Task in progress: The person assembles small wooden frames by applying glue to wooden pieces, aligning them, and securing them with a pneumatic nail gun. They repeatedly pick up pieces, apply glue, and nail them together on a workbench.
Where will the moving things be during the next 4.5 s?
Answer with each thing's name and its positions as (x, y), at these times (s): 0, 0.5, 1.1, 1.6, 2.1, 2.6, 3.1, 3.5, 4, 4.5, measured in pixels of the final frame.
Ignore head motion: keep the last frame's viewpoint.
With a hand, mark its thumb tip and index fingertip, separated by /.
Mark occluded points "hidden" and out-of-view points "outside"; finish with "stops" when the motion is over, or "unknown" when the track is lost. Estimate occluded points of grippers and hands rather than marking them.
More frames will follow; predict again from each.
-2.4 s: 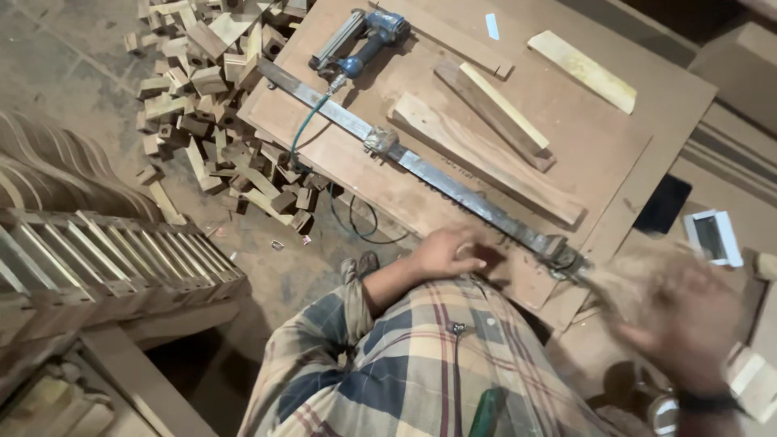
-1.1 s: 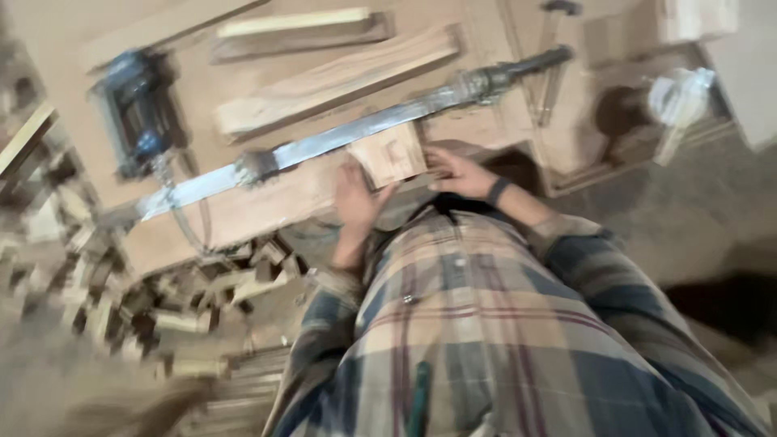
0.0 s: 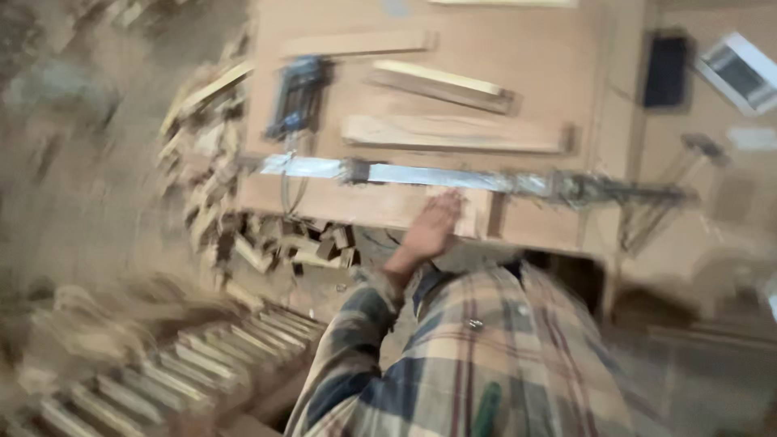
wooden glue stick: hidden hidden hidden (538, 280) (421, 250) (422, 239) (409, 241) (421, 242) (461, 261) (473, 256)
left hand: (455, 234)/(461, 203) (467, 232)/(466, 190) (463, 236)/(464, 196) (459, 200)/(460, 168) (460, 206)/(467, 175) (461, 206)/(468, 178) (460, 207)/(465, 180) (462, 209)/(468, 177) (475, 213)/(483, 173) (480, 215)/(489, 174)

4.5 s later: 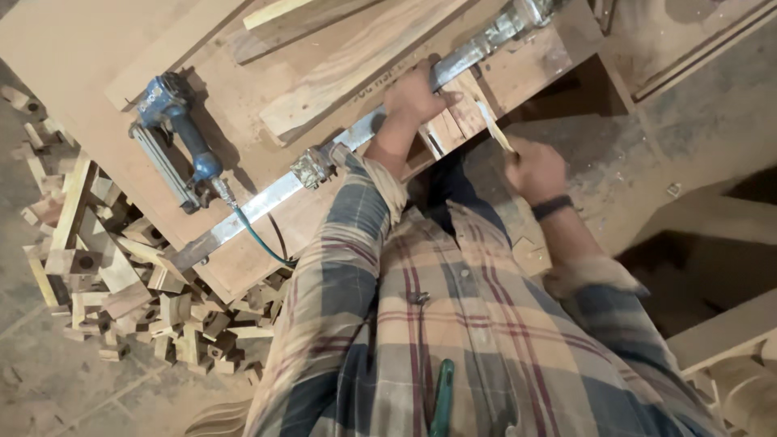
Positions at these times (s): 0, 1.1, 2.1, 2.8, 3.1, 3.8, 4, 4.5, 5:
wooden glue stick: (498, 131) (505, 155) (503, 153) (498, 125) (503, 141) (771, 29) (766, 4) outside (672, 25)
left hand: (459, 98)/(432, 55) (459, 93)/(436, 54) (463, 108)/(460, 55) (464, 126)/(454, 81) (455, 124)/(438, 70) (435, 146)/(423, 110) (445, 141)/(431, 115) (433, 130)/(425, 73) (448, 125)/(436, 81)
right hand: (507, 154)/(504, 144) (511, 175)/(511, 157) (509, 178)/(508, 157) (497, 134)/(493, 120) (520, 157)/(514, 147) (760, 60)/(769, 45) outside outside (682, 54)/(680, 39)

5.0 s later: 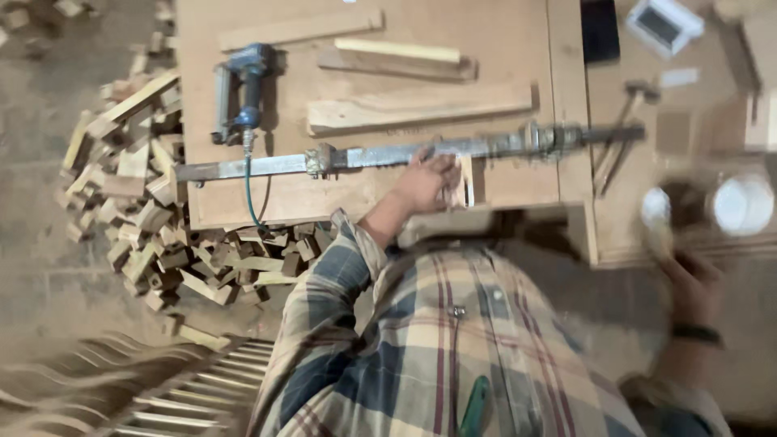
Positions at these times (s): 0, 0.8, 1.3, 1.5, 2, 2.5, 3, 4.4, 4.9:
wooden glue stick: (659, 228) (460, 213) (462, 221) (463, 229) (460, 216) (459, 212) (463, 225) (392, 224) (600, 259)
left hand: (449, 205)/(458, 167) (452, 212)/(464, 170) (453, 209)/(464, 170) (452, 209)/(463, 168) (452, 208)/(463, 167) (452, 208)/(463, 167) (455, 188)/(465, 171) (433, 179)/(440, 141) (426, 179)/(427, 144)
right hand: (657, 255)/(662, 243) (475, 242)/(480, 232) (481, 254)/(484, 251) (478, 261)/(481, 254) (473, 244)/(479, 235) (473, 241)/(481, 220) (477, 252)/(484, 230) (410, 256)/(414, 234) (573, 268)/(603, 267)

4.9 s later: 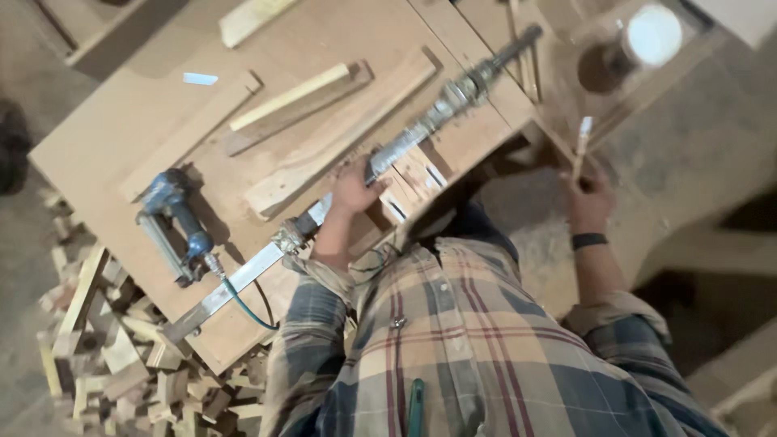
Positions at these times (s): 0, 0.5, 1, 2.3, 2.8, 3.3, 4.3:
wooden glue stick: (582, 148) (685, 5) (648, 62) stops
pale yellow wooden plank: (257, 15) (257, 15) (257, 15) (286, 4) outside (501, 55) (435, 145)
left hand: (390, 181)/(369, 151) (363, 180)/(336, 172) (401, 213)/(375, 190) (325, 171)/(310, 166) (328, 161)/(301, 155) (339, 167)/(318, 156) (406, 207)/(391, 200)
right hand: (561, 170)/(584, 153) (650, 47)/(658, 32) (438, 182)/(412, 160) (290, 1)/outside outside (492, 109)/(472, 90) (411, 197)/(396, 181)

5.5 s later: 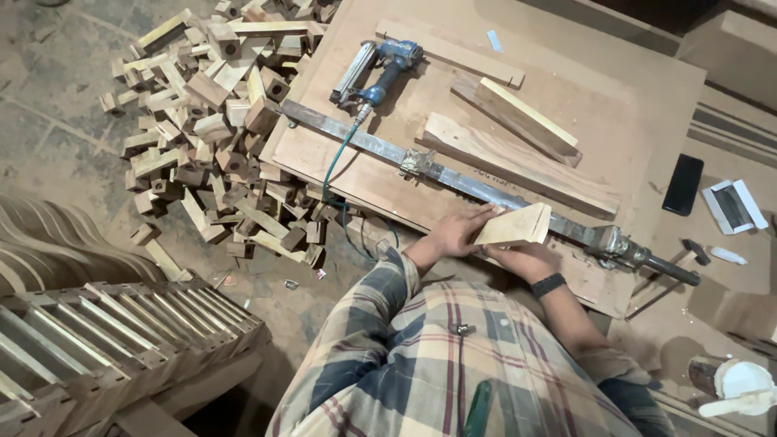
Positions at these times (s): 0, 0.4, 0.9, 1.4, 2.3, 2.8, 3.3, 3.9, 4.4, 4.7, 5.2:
slotted wooden block: hidden (479, 229) (492, 231) (485, 232) (487, 231) (507, 228) (508, 227) (498, 230) (492, 232) (496, 236) (442, 179)
slotted wooden block: (529, 247) (529, 247) (529, 247) (512, 246) (536, 263) (597, 237) (570, 218) (569, 216) (594, 227) (659, 263) (601, 260)
pale yellow wooden plank: (512, 226) (513, 229) (498, 234) (490, 231) (507, 225) (529, 232) (521, 228) (517, 234) (524, 239) (552, 259) (515, 231)
left hand: (485, 249)/(499, 208) (488, 251)/(502, 205) (471, 257)/(491, 208) (472, 255)/(473, 217) (490, 261)/(501, 198) (513, 255)/(529, 203) (516, 254)/(528, 202) (519, 246)/(530, 197) (489, 217)/(491, 198) (490, 237)/(484, 249) (440, 198)/(412, 195)
right hand: (487, 250)/(491, 233) (491, 255)/(501, 238) (517, 277)/(538, 259) (495, 278)/(516, 254) (521, 283)/(553, 239) (587, 275)/(612, 218) (559, 251)/(571, 200) (560, 254)/(568, 205) (564, 266)/(591, 222) (634, 308)/(677, 279) (580, 288)/(614, 278)

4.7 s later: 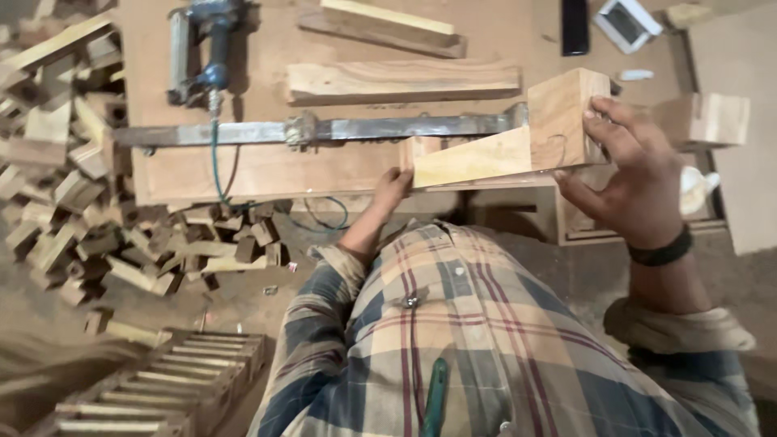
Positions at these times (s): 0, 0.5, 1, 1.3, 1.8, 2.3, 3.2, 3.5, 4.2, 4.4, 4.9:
slotted wooden block: (419, 155) (330, 127) (330, 109) stops
slotted wooden block: (567, 119) (524, 131) (502, 108) (502, 100) (504, 107) stops
pale yellow wooden plank: (474, 159) (429, 146) (421, 125) stops
dark wooden slat with pale strip on top: (382, 24) (382, 24) (382, 24) (382, 24) (384, 20) (403, 3) (424, 194) (417, 176) (420, 157) (426, 152) (428, 154)
left hand: (417, 158)/(418, 172) (345, 145)/(315, 156) (347, 129)/(318, 121) (333, 141)/(327, 108) (325, 80)/(313, 49) (337, 237)/(336, 231) (355, 183)/(357, 180) (345, 181)/(347, 179) (349, 165)/(354, 169) (347, 153)/(354, 159) (386, 188)/(378, 170)
right hand: (564, 172)/(591, 126) (518, 167)/(544, 142) (497, 141)/(517, 109) (496, 138)/(492, 109) (454, 39)/(460, 13) (454, 10)/outside (488, 192)/(481, 188) (475, 185)/(475, 181) (481, 165)/(493, 148) (488, 157)/(496, 144) (486, 154)/(496, 153)

